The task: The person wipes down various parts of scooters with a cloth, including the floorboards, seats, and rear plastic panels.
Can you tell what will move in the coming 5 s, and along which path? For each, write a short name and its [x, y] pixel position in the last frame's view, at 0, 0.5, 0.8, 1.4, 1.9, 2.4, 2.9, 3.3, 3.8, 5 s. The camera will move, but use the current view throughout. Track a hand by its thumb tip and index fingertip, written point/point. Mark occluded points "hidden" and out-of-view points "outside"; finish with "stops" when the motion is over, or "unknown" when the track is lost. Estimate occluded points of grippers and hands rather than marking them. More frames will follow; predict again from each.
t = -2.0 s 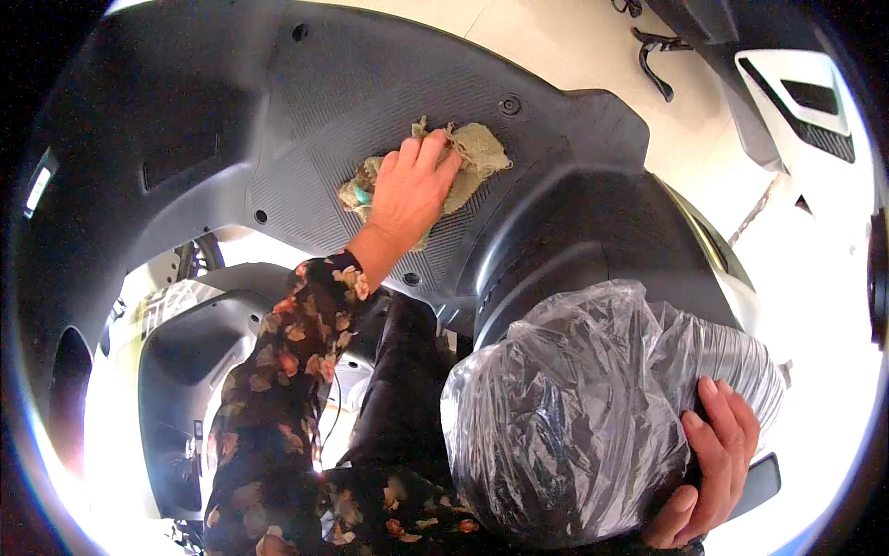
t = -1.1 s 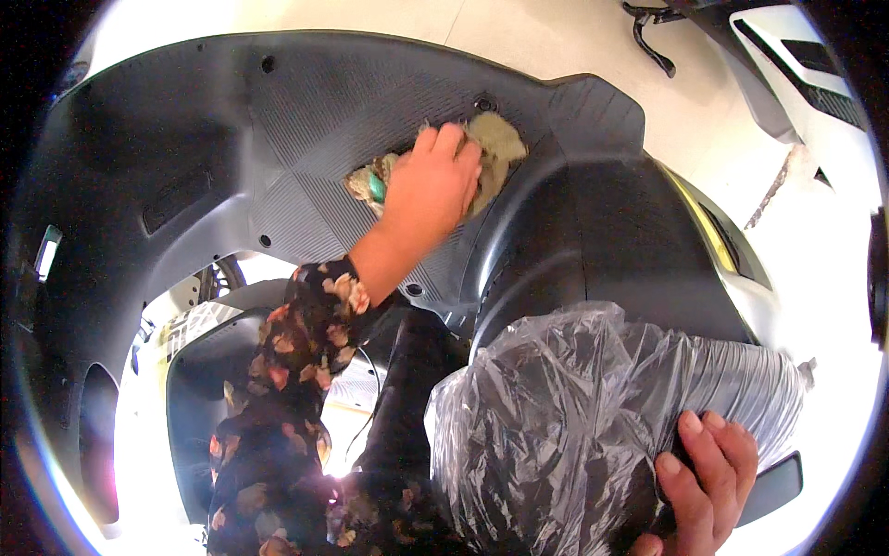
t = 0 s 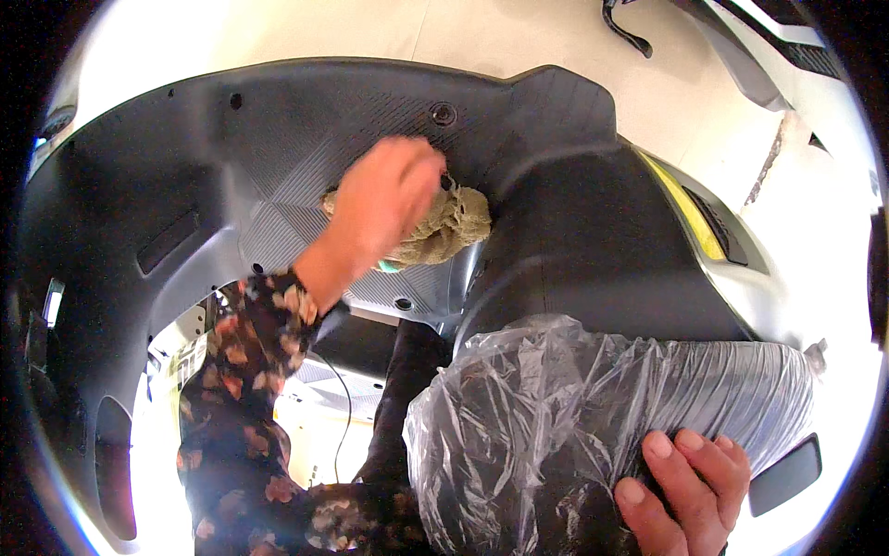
olive cleaning cloth with a teal patch: [428, 225] [524, 112] [525, 115] [319, 67] [268, 199] [172, 129] [161, 218] [209, 246] [224, 254] [254, 218]
left hand: [429, 190]/[444, 159] [592, 139]/[626, 118] [569, 153]/[591, 142] [318, 58]/[327, 31] [272, 205]/[260, 176] [175, 144]/[152, 125] [167, 246]/[158, 223] [212, 274]/[210, 247] [208, 254]/[192, 263] [254, 236]/[249, 201]
right hand: outside/[631, 479] outside/[622, 473] outside/[627, 472] [611, 548]/[658, 446] [629, 550]/[656, 448] [631, 550]/[654, 461] [623, 555]/[646, 472] outside/[641, 476] outside/[639, 460] outside/[653, 461]

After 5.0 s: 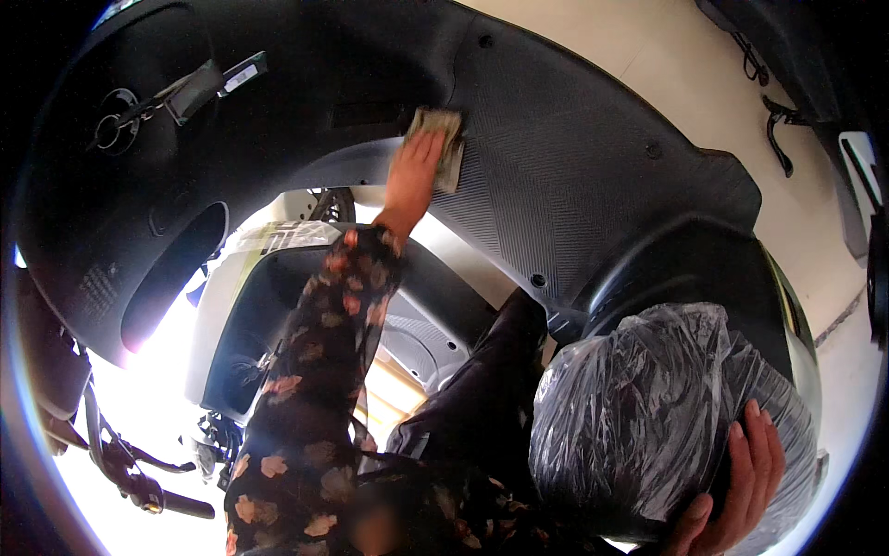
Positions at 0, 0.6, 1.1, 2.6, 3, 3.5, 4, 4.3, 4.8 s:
olive cleaning cloth with a teal patch: [436, 146] [458, 105] [464, 188] [735, 492] [797, 498] [728, 528] [669, 508] [724, 529] hidden
left hand: [426, 161]/[439, 130] [461, 82]/[461, 51] [464, 189]/[475, 161] [715, 464]/[755, 443] [716, 466]/[758, 449] [716, 479]/[758, 462] [720, 468]/[761, 454] [722, 456]/[764, 445] [741, 491]/[784, 477]
right hand: [716, 491]/[741, 420] [712, 484]/[739, 414] [678, 461]/[725, 415] [709, 494]/[740, 498] [787, 495]/[801, 488] [698, 533]/[720, 537] [630, 516]/[647, 516] [695, 533]/[711, 534] unknown

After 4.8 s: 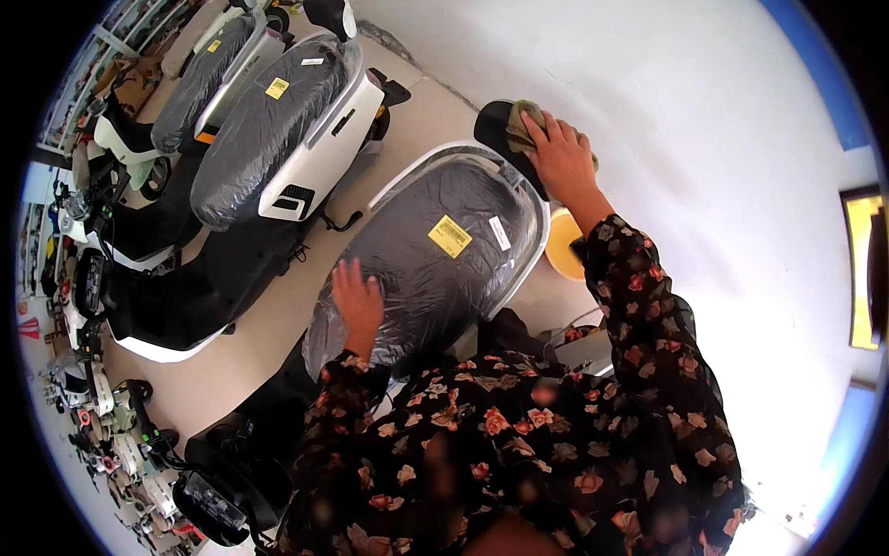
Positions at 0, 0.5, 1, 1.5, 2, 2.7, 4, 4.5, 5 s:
olive cleaning cloth with a teal patch: [535, 132] [538, 188] [472, 145] [560, 210] [511, 196] [433, 196] [433, 119] [392, 166] [399, 185]
left hand: [369, 279]/[351, 260] [384, 277]/[359, 259] [379, 287]/[354, 266] [384, 282]/[360, 263] [387, 277]/[364, 259] unknown
right hand: [531, 150]/[527, 113] [528, 157]/[521, 166] [484, 146]/[472, 160] [564, 197]/[549, 196] [503, 227]/[495, 210] [450, 199]/[448, 180] [404, 97]/[408, 111] [355, 159]/[366, 171] [370, 180]/[384, 193]

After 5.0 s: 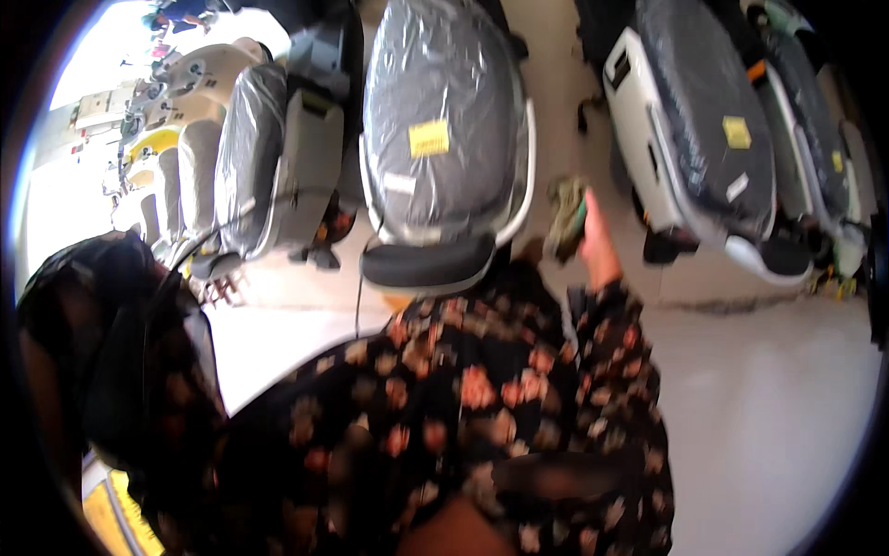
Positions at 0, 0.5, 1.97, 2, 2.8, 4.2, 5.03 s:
olive cleaning cloth with a teal patch: [567, 218] [576, 172] [524, 109] [526, 112] [537, 114] [517, 78] [504, 73]
left hand: [205, 496]/[249, 293] [412, 115]/[439, 127] [381, 353]/[384, 374] [373, 347]/[378, 367] [416, 449]/[411, 450] [463, 68]/[448, 48] [455, 70]/[434, 54]
right hand: [590, 195]/[570, 198] [596, 139]/[574, 148] [521, 115]/[525, 129] [524, 116]/[528, 128] [535, 104]/[535, 116] [518, 74]/[513, 82] [505, 71]/[500, 76]

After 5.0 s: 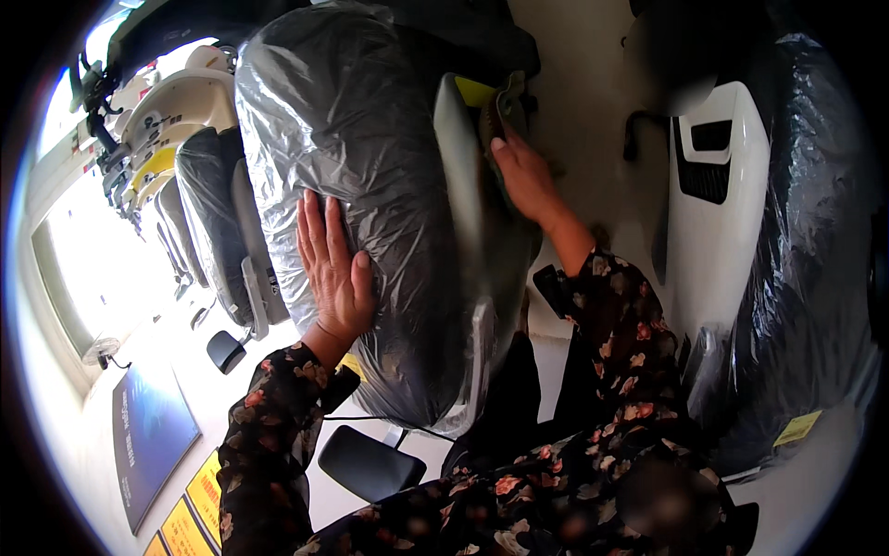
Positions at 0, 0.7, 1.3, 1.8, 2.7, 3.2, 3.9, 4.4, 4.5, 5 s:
olive cleaning cloth with a teal patch: [503, 122] [499, 125] [467, 47] [467, 35] [501, 36] [540, 276] [529, 261] [529, 167] [537, 171] [528, 161]
right hand: [502, 127]/[499, 118] [499, 147]/[503, 121] [451, 59]/[456, 55] [420, 36]/[418, 25] [513, 65]/[510, 57] [539, 257]/[535, 259] [525, 250]/[518, 253] [526, 177]/[531, 164] [527, 201]/[536, 181] [532, 143]/[519, 149]

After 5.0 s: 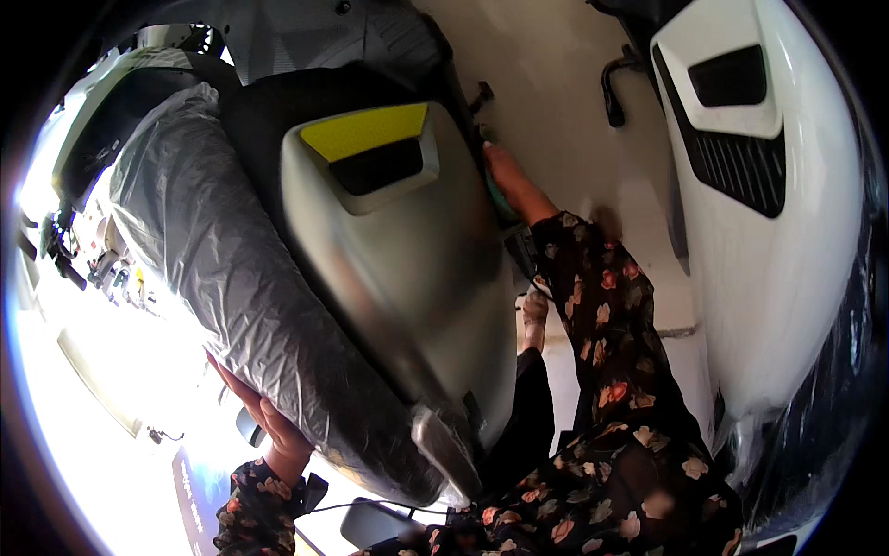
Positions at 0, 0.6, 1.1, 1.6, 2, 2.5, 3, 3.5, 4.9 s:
olive cleaning cloth with a teal patch: [490, 167] [473, 116] [449, 74] [554, 219] [522, 118] [541, 62] [487, 50] outside outside
right hand: [488, 146]/[477, 156] [471, 116]/[466, 112] [451, 47]/[439, 56] [563, 171]/[540, 176] [559, 51]/[511, 61] [546, 11]/[529, 30] [474, 27]/[480, 30] outside outside

